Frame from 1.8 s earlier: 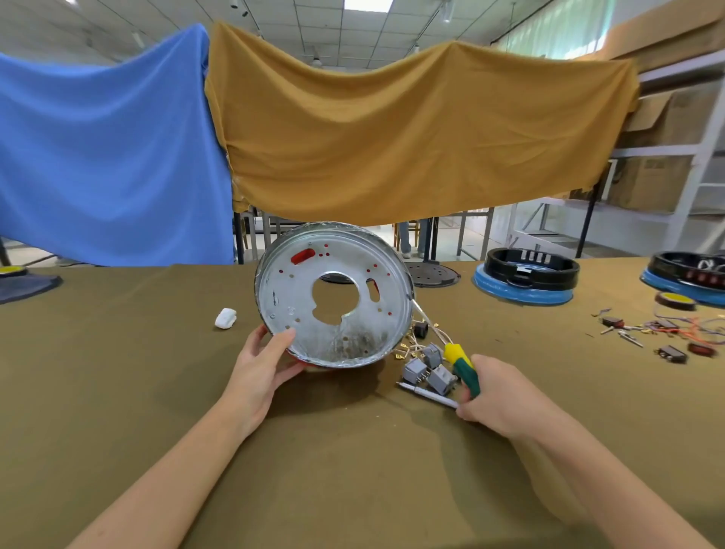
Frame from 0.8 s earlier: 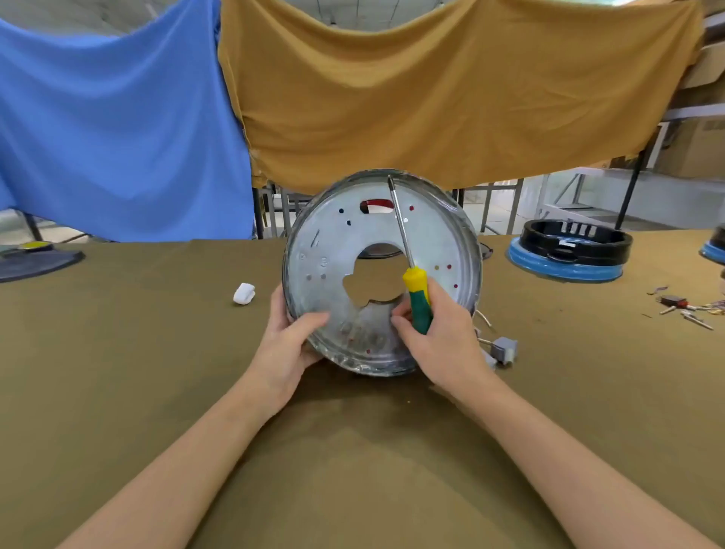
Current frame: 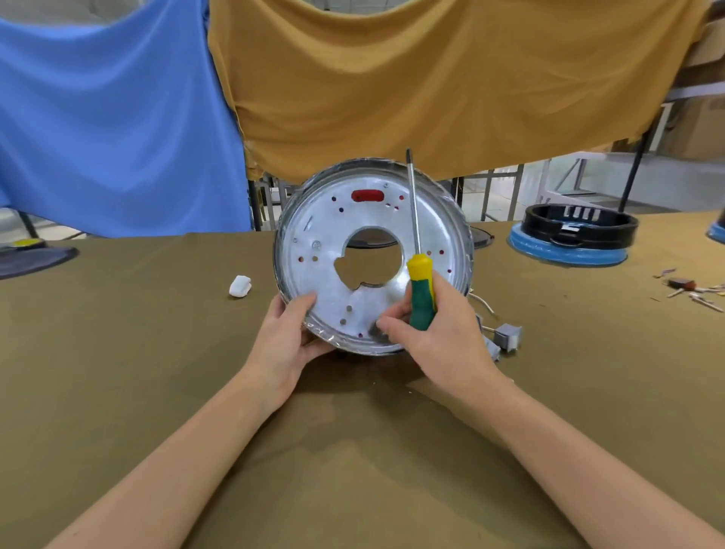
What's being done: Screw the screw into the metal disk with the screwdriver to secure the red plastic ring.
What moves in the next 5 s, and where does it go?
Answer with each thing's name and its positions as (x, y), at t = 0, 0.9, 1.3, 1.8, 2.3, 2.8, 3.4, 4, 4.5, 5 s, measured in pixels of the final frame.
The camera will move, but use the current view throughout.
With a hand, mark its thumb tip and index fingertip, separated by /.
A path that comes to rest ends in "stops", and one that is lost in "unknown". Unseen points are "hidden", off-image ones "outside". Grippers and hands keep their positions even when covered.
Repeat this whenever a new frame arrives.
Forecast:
metal disk with red plastic ring: (373, 257) (332, 255) (345, 232) (397, 247) (401, 245) (398, 251) stops
green and yellow screwdriver: (420, 267) (399, 302) (446, 260) (414, 288) (408, 298) (402, 300) (406, 293) (404, 302) (400, 308) (395, 309)
left hand: (313, 295)/(313, 284) (294, 286)/(294, 285) (317, 288)/(301, 272) (338, 303)/(332, 273) (340, 303)/(336, 275) (350, 312)/(341, 281) (369, 351)/(350, 289) (371, 356)/(352, 290) (378, 364)/(353, 285) (376, 361)/(355, 286)
right hand: (379, 320)/(400, 304) (383, 360)/(398, 345) (400, 317)/(422, 305) (386, 326)/(400, 312) (377, 334)/(390, 320) (379, 339)/(386, 325) (382, 337)/(389, 327) (381, 339)/(388, 333) (377, 334)/(387, 329) (382, 341)/(389, 338)

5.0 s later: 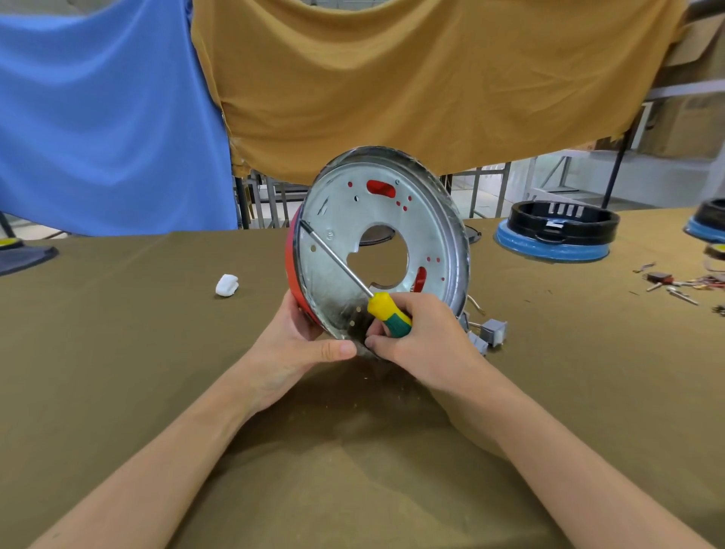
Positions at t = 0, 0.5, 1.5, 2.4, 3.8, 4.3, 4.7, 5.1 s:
metal disk with red plastic ring: (379, 251) (379, 254) (385, 252) (355, 269) (358, 265) (362, 265) (356, 257) (368, 252)
green and yellow screwdriver: (382, 306) (390, 311) (393, 300) (390, 324) (390, 327) (379, 359) (360, 377) (379, 345)
left hand: (363, 358)/(342, 284) (357, 353)/(339, 286) (362, 351)/(343, 275) (345, 316)/(334, 283) (337, 320)/(322, 289) (333, 318)/(330, 287) (327, 314)/(318, 290) (322, 336)/(319, 299)
right hand: (370, 338)/(376, 335) (370, 334)/(375, 334) (368, 332)/(385, 324) (393, 325)/(390, 321) (378, 326)/(387, 325) (395, 348)/(386, 345) (375, 367)/(364, 352) (351, 345)/(375, 355)

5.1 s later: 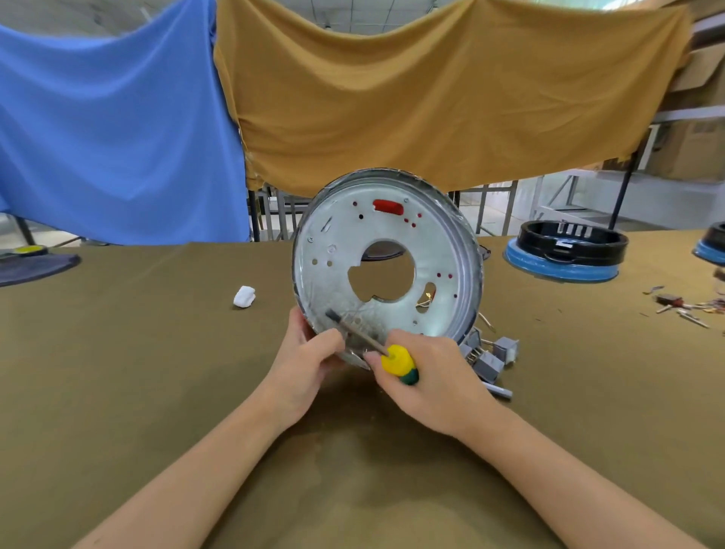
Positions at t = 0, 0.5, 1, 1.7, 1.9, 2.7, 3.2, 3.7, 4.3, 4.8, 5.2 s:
metal disk with red plastic ring: (386, 269) (394, 268) (396, 273) (387, 275) (366, 272) (312, 256) (309, 257) (310, 257) (311, 255) (306, 255) (299, 256)
green and yellow screwdriver: (397, 360) (385, 339) (407, 314) (406, 310) (438, 281) (391, 336) (391, 339) (390, 341) (379, 348) (379, 332) (378, 326)
small silver screw: hidden hidden hidden (365, 350) (353, 341) (313, 326) (311, 326) (313, 326) (310, 329) (306, 328) (302, 329)
left hand: (340, 349)/(336, 313) (348, 338)/(334, 302) (352, 337)/(331, 294) (345, 332)/(324, 297) (325, 329)/(316, 304) (286, 312)/(259, 294) (285, 311)/(257, 294) (287, 310)/(257, 292) (288, 310)/(258, 278) (282, 311)/(250, 280) (280, 312)/(245, 283)
right hand: (370, 359)/(394, 370) (366, 351)/(374, 342) (372, 349)/(385, 351) (367, 343)/(387, 348) (404, 288)/(417, 303) (403, 340)/(395, 333) (402, 343)/(394, 338) (400, 343)/(394, 337) (399, 364)/(388, 346) (409, 342)/(415, 324) (412, 333)/(417, 316)

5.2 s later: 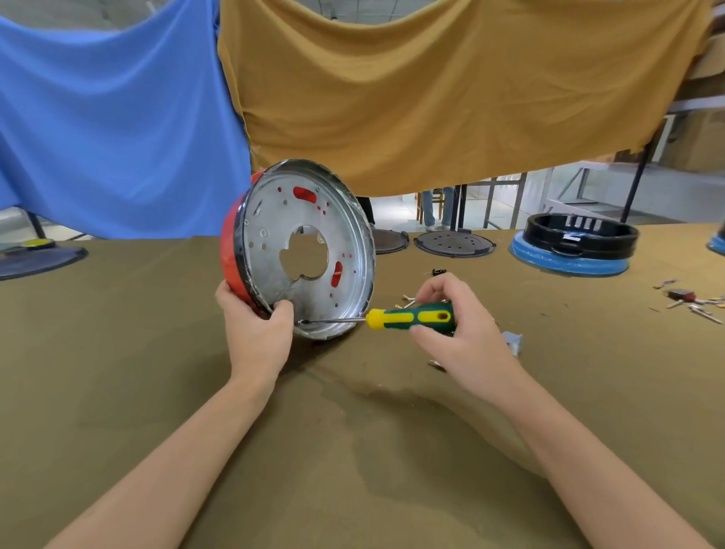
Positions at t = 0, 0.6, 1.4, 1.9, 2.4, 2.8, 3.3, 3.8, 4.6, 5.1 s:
metal disk with red plastic ring: (299, 249) (301, 250) (300, 249) (301, 249) (300, 250) (305, 249) (310, 250) (316, 249) (300, 250) (300, 250)
green and yellow screwdriver: (376, 319) (373, 320) (372, 315) (369, 319) (370, 318) (378, 321) (376, 322) (375, 326) (363, 318) (361, 322)
left hand: (279, 304)/(244, 276) (279, 307)/(247, 280) (280, 307)/(248, 279) (278, 305)/(247, 280) (279, 305)/(246, 277) (285, 307)/(254, 278) (287, 307)/(261, 277) (289, 308)/(261, 273) (276, 303)/(247, 281) (276, 304)/(247, 280)
right hand: (411, 327)/(416, 309) (405, 305)/(418, 313) (406, 316)/(415, 299) (405, 319)/(410, 300) (407, 318)/(412, 302) (412, 309)/(418, 306) (408, 301)/(422, 312) (411, 302)/(424, 322) (397, 320)/(403, 302) (394, 323)/(396, 304)

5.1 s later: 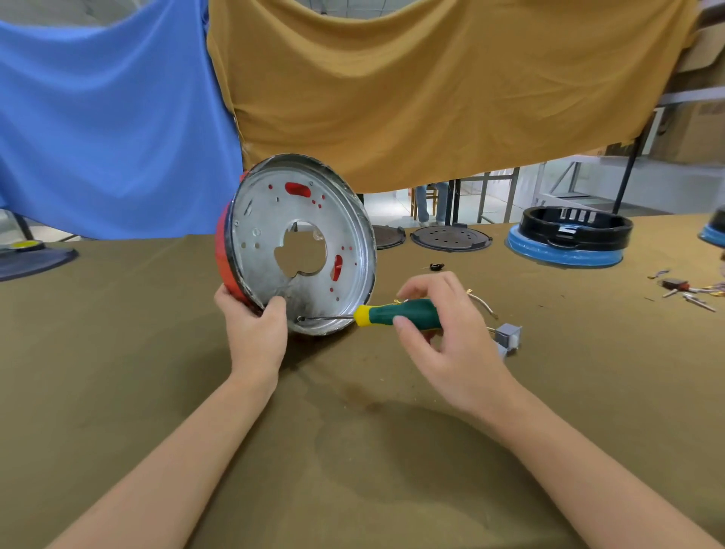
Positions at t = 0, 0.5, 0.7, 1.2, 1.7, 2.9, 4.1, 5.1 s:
metal disk with red plastic ring: (298, 246) (303, 245) (302, 246) (300, 246) (311, 246) (370, 240) (369, 227) (356, 230)
green and yellow screwdriver: (362, 316) (366, 318) (365, 317) (362, 322) (371, 325) (499, 263) (503, 259) (493, 266)
small silver screw: (299, 318) (301, 321) (301, 319) (300, 320) (305, 320) hidden (291, 257) (274, 248)
left hand: (275, 301)/(245, 277) (280, 302)/(249, 276) (280, 300)/(248, 276) (278, 300)/(249, 279) (286, 305)/(258, 274) (345, 314)/(321, 273) (287, 259)/(310, 247) (257, 257)/(310, 247)
right hand: (396, 317)/(397, 297) (393, 314)/(403, 301) (393, 312)/(404, 302) (390, 324)/(398, 310) (399, 304)/(418, 324) (434, 306)/(447, 289) (437, 301)/(451, 290) (424, 299)/(441, 285)

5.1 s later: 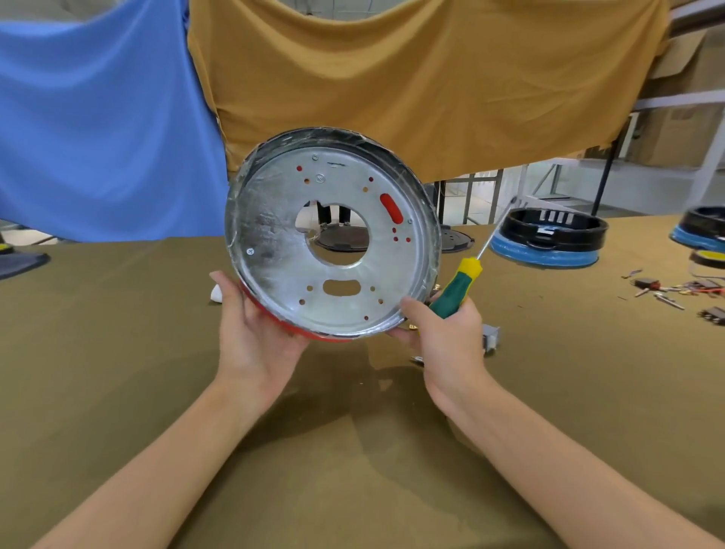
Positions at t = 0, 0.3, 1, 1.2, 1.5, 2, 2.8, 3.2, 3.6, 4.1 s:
metal disk with red plastic ring: (333, 233) (346, 234) (319, 263) (323, 267) (328, 268) (327, 270) (295, 253) (314, 254) (330, 242) (353, 245)
green and yellow screwdriver: (469, 268) (454, 277) (493, 274) (476, 300) (520, 273) (509, 289) (497, 293) (497, 287) (426, 239) (374, 279)
small silver screw: (249, 251) (267, 227) hidden hidden hidden hidden hidden hidden (258, 223) (285, 214)
gray cube-shaped electrical component: hidden hidden (469, 354) (471, 345) (487, 334) (482, 334) hidden hidden (492, 314) (492, 314)
gray cube-shaped electrical component: (489, 337) (489, 337) (489, 337) (494, 327) (501, 313) hidden hidden hidden (521, 318) (521, 318)
left hand: (230, 262)/(288, 251) (355, 307)/(331, 272) (289, 290)/(298, 283) (292, 291)/(301, 284) (293, 292)/(301, 285) (291, 292)/(299, 286) (252, 276)/(279, 277) (280, 282)/(293, 280) (301, 292)/(294, 268) (317, 302)/(309, 284)
right hand: (402, 301)/(419, 287) (392, 310)/(410, 288) (472, 324)/(490, 311) (459, 349)/(477, 332) (488, 310)/(515, 308) (469, 334)/(496, 321) (470, 327)/(483, 323) (479, 317)/(486, 316) (373, 279)/(404, 275) (341, 331)/(369, 315)

